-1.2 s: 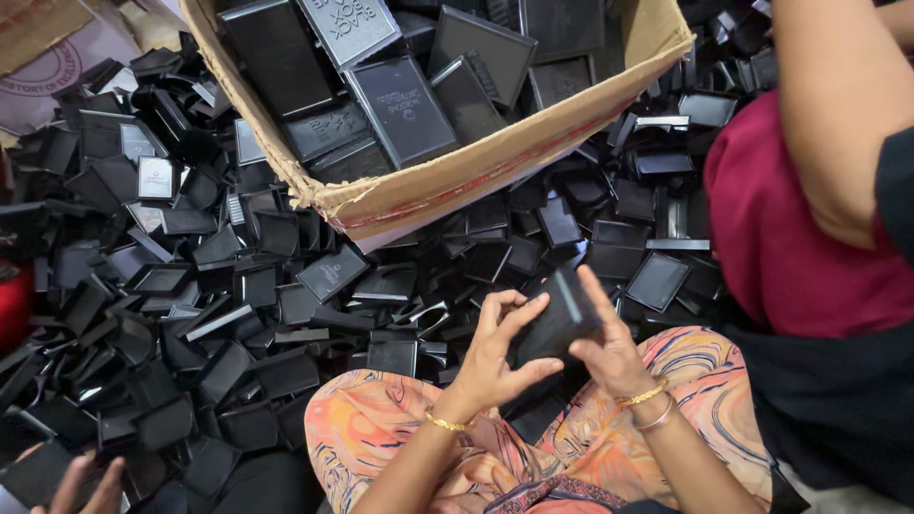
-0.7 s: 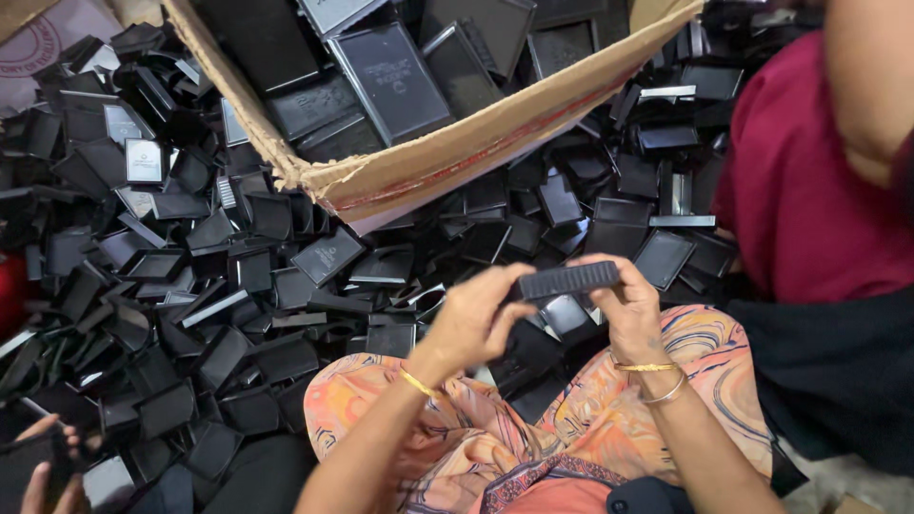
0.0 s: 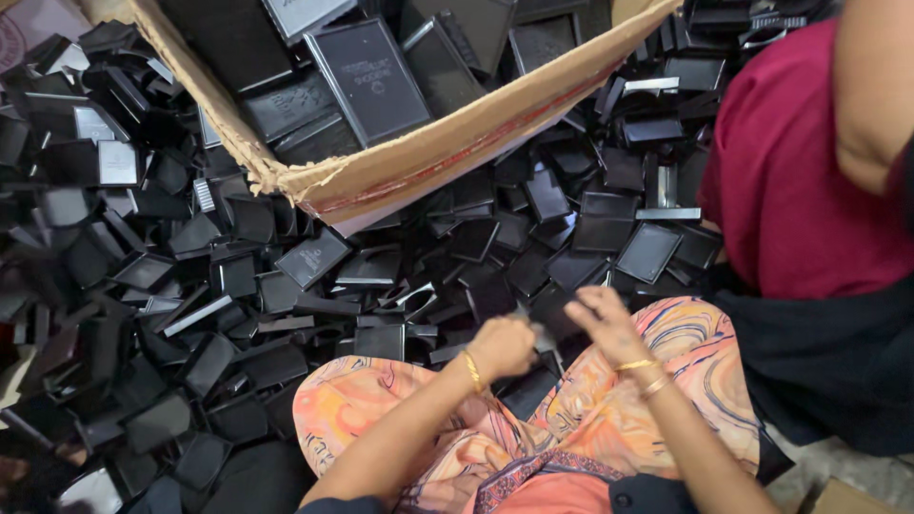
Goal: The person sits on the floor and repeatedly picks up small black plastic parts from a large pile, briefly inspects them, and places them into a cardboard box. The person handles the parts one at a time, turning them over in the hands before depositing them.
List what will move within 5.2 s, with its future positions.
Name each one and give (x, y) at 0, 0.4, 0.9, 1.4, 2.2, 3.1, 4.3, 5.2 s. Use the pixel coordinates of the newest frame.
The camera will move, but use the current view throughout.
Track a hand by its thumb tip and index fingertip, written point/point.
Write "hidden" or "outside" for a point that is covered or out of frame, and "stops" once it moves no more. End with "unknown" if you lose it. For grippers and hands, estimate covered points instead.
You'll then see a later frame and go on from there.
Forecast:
black plastic case with ribbed edge: (558, 313) (578, 306) (567, 304) (601, 301) (575, 293) (609, 282) (623, 276) (584, 291)
left hand: (523, 360)/(521, 341) (521, 332)/(510, 313) (541, 303)/(538, 285) (557, 320)/(549, 271) (551, 315)/(554, 281) (534, 384)/(535, 353) (559, 323)/(576, 313) (572, 344)/(581, 290)
right hand: (569, 312)/(573, 296) (610, 311)/(609, 295) (602, 287)/(603, 267) (641, 280)/(620, 254) (594, 297)/(586, 269) (599, 275)/(604, 257) (636, 257)/(636, 237) (611, 323)/(624, 247)

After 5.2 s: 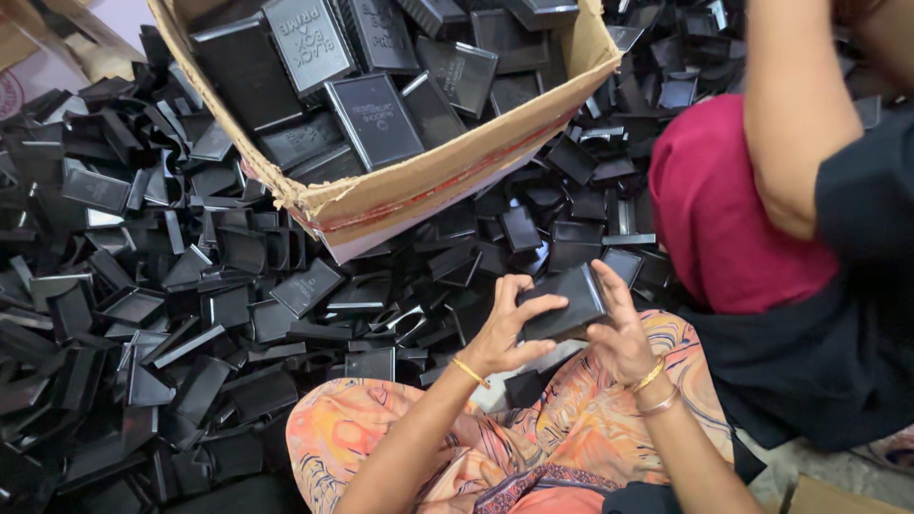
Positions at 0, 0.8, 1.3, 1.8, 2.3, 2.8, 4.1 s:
black plastic case with ribbed edge: (563, 303) (459, 106) hidden hidden hidden hidden hidden
black plastic case shell: hidden hidden hidden (541, 325) (574, 301) (552, 306) (566, 301)
small black plastic cover piece: hidden hidden hidden hidden (485, 279) (531, 317) (547, 308)
left hand: (554, 352)/(560, 300) (469, 180)/(479, 127) (500, 404)/(527, 362) (496, 414)/(521, 383) (501, 318)/(478, 264) (546, 353)/(538, 299) (546, 339)/(537, 300)
right hand: (588, 330)/(594, 263) (541, 331)/(545, 288) (549, 388)/(548, 366) (542, 312)/(553, 294) (606, 279)/(582, 266) (610, 273)/(559, 268) (624, 265)/(566, 275)

